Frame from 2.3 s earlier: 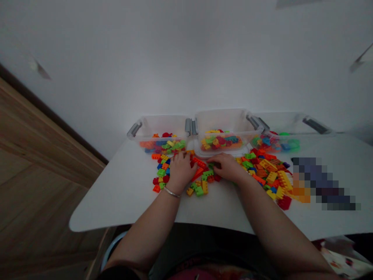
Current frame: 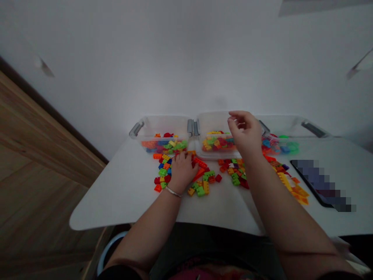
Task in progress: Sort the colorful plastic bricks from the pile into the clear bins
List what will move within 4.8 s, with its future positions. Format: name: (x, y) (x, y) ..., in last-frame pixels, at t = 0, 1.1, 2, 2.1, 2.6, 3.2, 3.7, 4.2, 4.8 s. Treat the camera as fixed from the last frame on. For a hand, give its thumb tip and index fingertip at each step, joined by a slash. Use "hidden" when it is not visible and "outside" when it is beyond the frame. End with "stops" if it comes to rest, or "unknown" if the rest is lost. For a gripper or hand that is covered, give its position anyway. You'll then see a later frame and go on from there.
long orange brick: (200, 163) (206, 162) (206, 163) (206, 163) (225, 138) (232, 116) (229, 132) (224, 132) (224, 132)
right hand: (228, 122)/(226, 116) (214, 164)/(212, 160) (212, 166)/(213, 162) (212, 166)/(213, 162) (228, 146)/(231, 143) (236, 118)/(240, 120) (233, 126)/(236, 128) (213, 154)/(210, 151) (213, 170)/(211, 169)

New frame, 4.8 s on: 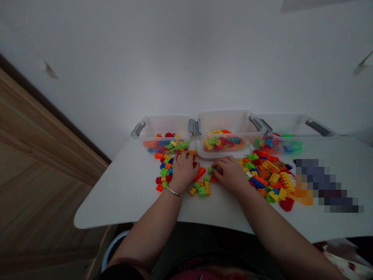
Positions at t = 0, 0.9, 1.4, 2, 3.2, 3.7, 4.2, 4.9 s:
small green brick: (211, 171) (212, 169) (216, 160) (236, 108) hidden hidden hidden hidden
left hand: (197, 163)/(193, 155) (198, 163)/(193, 155) (198, 163)/(194, 155) (198, 164)/(194, 155) (196, 160)/(194, 155) (188, 153)/(194, 150) (167, 150)/(167, 150) (171, 156)/(173, 157)
right hand: (214, 170)/(212, 168) (214, 172)/(212, 166) (219, 164)/(216, 158) (233, 113)/(236, 110) (217, 149)/(213, 147) (201, 178)/(197, 169) (202, 176)/(197, 168) (199, 184)/(195, 177)

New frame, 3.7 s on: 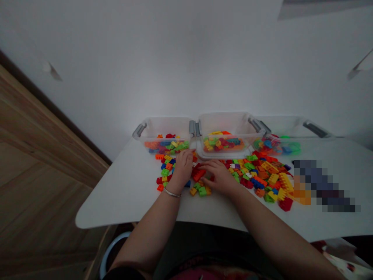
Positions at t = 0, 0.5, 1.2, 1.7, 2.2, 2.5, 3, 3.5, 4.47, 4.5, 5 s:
small yellow brick: hidden hidden hidden hidden hidden hidden (202, 168) (222, 148) (215, 130) (215, 130) hidden
left hand: (188, 154)/(194, 150) (168, 151)/(168, 150) (172, 157)/(173, 158) (172, 153)/(178, 155) (178, 156)/(181, 157) (199, 173)/(199, 165) (194, 171)/(196, 165) (190, 166)/(192, 158) (191, 169)/(192, 163) stops
right hand: (201, 178)/(197, 170) (202, 176)/(197, 168) (199, 185)/(195, 177) (201, 180)/(197, 173) (202, 173)/(201, 168) (202, 171)/(198, 164) (204, 171)/(198, 165) (222, 153)/(222, 150) (216, 130)/(219, 130) (216, 130)/(219, 130) (225, 117)/(224, 110)

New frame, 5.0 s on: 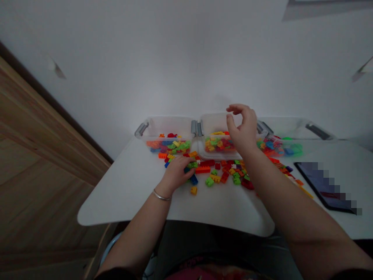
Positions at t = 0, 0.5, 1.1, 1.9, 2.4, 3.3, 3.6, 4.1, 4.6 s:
small green brick: hidden (196, 166) (200, 166) (222, 115) hidden hidden hidden hidden hidden
left hand: (193, 168)/(195, 162) (195, 169)/(194, 164) (191, 164)/(191, 160) (181, 157)/(179, 157) (181, 158)/(179, 158) (181, 159)/(179, 157) (181, 159)/(179, 158) (178, 159)/(176, 157) (183, 162)/(182, 159)
right hand: (228, 117)/(227, 110) (201, 166)/(198, 160) (203, 168)/(200, 164) (223, 118)/(225, 114) (216, 130)/(218, 130) (211, 163)/(208, 155) (206, 183)/(200, 170) (214, 186)/(204, 178) (212, 178)/(207, 172)

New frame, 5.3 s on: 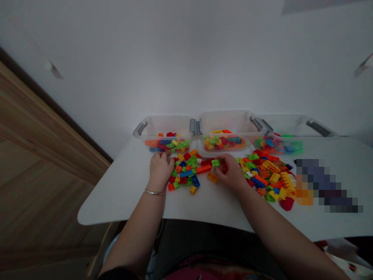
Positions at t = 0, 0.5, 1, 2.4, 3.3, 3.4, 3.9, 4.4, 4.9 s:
small green brick: (216, 163) (220, 159) (223, 155) hidden hidden hidden hidden hidden hidden
left hand: (172, 158)/(170, 155) (182, 160)/(182, 156) (180, 157)/(184, 155) (182, 158)/(186, 159) (184, 161)/(189, 163) stops
right hand: (216, 168)/(215, 159) (219, 163)/(221, 157) (222, 159)/(224, 152) (213, 156)/(210, 153) (201, 170)/(195, 166) (202, 169)/(197, 165) (198, 169)/(193, 168) (200, 168)/(196, 167) (204, 169)/(202, 166)

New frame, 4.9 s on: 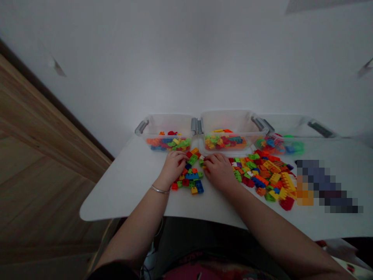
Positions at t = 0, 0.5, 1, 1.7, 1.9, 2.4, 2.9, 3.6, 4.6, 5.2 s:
tiny yellow brick: (202, 158) (202, 157) (283, 121) hidden hidden hidden hidden hidden hidden hidden
long orange brick: (213, 167) (213, 167) (213, 167) (213, 167) (213, 167) (218, 166) (216, 169) (215, 171) (260, 131) (235, 124)
right hand: (205, 168)/(203, 164) (204, 166)/(202, 164) (281, 122)/(278, 119) (282, 132)/(280, 136) (281, 131)/(277, 135) (218, 169)/(216, 162) (217, 172)/(212, 166) (213, 171)/(210, 166) (251, 133)/(253, 133) (235, 124)/(237, 119)

